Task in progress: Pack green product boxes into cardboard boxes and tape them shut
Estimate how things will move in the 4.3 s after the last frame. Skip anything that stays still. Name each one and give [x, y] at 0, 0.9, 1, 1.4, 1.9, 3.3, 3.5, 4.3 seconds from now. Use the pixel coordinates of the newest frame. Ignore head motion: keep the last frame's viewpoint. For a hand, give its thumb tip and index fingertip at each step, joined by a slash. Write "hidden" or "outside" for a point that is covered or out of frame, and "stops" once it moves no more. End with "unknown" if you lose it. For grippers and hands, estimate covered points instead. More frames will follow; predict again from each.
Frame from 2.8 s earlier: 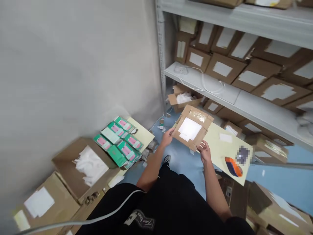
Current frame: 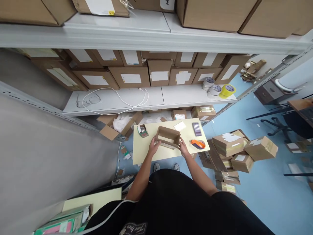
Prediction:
small cardboard shipping box: [168, 138] [169, 141] [169, 140] [169, 141] [167, 142] [173, 141] stops
orange and blue tape dispenser: [198, 144] [198, 144] [198, 144] [198, 144] [198, 144] [197, 142] [197, 144] [180, 137]
left hand: [161, 141]/[157, 135] [160, 144]/[155, 134] [160, 143]/[157, 131] [160, 142]/[161, 136] [161, 144]/[157, 136] [168, 142]/[161, 135] unknown
right hand: [178, 141]/[178, 136] [178, 145]/[178, 143] [178, 145]/[178, 143] [178, 145]/[179, 137] [176, 145]/[174, 137] [196, 147]/[196, 145] [196, 147]/[197, 145] [180, 139]/[180, 137]

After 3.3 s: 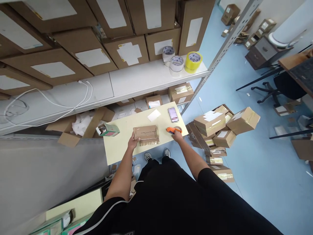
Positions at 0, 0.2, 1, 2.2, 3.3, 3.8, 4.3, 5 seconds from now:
small cardboard shipping box: [146, 135] [146, 135] [145, 137] [136, 141] [136, 141] [136, 141] [138, 140] [141, 138]
orange and blue tape dispenser: [174, 131] [173, 132] [147, 131] [142, 133] [149, 132] stops
right hand: [173, 135]/[173, 133] [172, 135]/[174, 133] [145, 134]/[147, 131] [143, 137]/[147, 134] [147, 134]/[155, 132] stops

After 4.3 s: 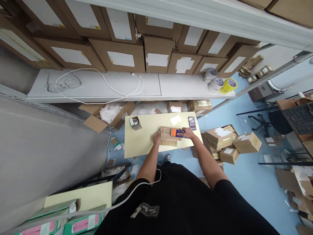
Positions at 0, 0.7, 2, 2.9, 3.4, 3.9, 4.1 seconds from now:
small cardboard shipping box: [168, 138] [169, 137] [172, 135] [172, 137] [162, 132] stops
orange and blue tape dispenser: [177, 133] [177, 133] [188, 133] [190, 139] stops
right hand: [177, 134]/[181, 133] [177, 135]/[181, 134] [188, 134]/[190, 135] [180, 136]/[179, 138] [175, 132]/[175, 131] [171, 138]/[172, 133] [171, 139]/[173, 134]

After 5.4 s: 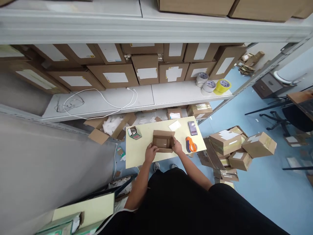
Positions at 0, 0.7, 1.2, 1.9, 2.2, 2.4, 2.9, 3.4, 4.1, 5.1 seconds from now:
small cardboard shipping box: [163, 142] [167, 156] [143, 202] outside outside outside outside outside outside outside
left hand: [157, 149]/[158, 149] [166, 168]/[165, 169] [146, 229]/[146, 228] outside outside outside outside outside outside outside
right hand: [174, 146]/[173, 136] [169, 146]/[167, 145] [139, 195]/[132, 191] outside outside outside outside outside outside outside

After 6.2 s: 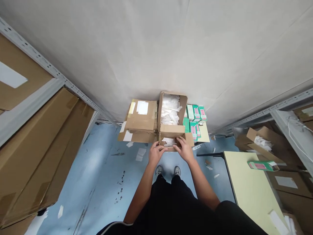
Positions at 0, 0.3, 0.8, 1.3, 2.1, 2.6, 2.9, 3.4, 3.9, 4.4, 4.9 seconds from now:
small cardboard shipping box: [173, 138] [187, 143] [252, 180] [288, 217] [271, 187] [271, 187] [271, 187] [271, 187] [265, 186] [277, 190] [272, 203]
green product box: [263, 166] [263, 166] [263, 166] [263, 166] [264, 159] [258, 155] [263, 156] [276, 184] [256, 185] [263, 188] [257, 199]
handful of white packing material: [169, 141] [187, 147] [268, 188] [312, 228] [288, 180] [288, 180] [288, 180] [288, 180] hidden hidden hidden
left hand: [166, 148]/[165, 148] [179, 152]/[178, 151] [234, 177]/[234, 176] [267, 204]/[268, 205] [266, 163]/[268, 162] [263, 154]/[265, 151] [269, 149]/[270, 145] [279, 172]/[274, 167] [249, 180]/[253, 179] [256, 184]/[254, 184] [250, 196]/[248, 196]
right hand: [174, 146]/[175, 139] [189, 150]/[188, 141] [271, 196]/[272, 187] outside/[311, 232] [286, 171]/[282, 171] [272, 161]/[267, 159] [277, 166]/[274, 168] [302, 200]/[292, 200] [269, 197]/[275, 203] [276, 207]/[285, 208] [281, 220]/[289, 217]

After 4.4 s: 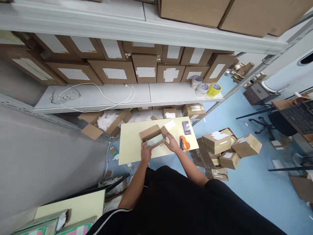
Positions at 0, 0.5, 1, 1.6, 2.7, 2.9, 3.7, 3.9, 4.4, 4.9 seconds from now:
small cardboard shipping box: [154, 137] [162, 154] [139, 199] outside outside outside outside outside [142, 190] [161, 147]
green product box: [155, 140] [163, 157] [145, 194] outside outside outside outside outside [145, 184] [161, 149]
handful of white packing material: hidden hidden hidden hidden outside outside outside outside [142, 186] [161, 145]
left hand: [152, 149]/[153, 149] [161, 167]/[162, 165] [146, 211]/[148, 207] outside outside outside outside outside [144, 204]/[146, 199] [157, 159]/[159, 157]
right hand: [165, 142]/[164, 134] [172, 151]/[169, 143] [148, 185]/[140, 179] outside outside outside outside outside [158, 177]/[152, 171] [176, 147]/[173, 140]

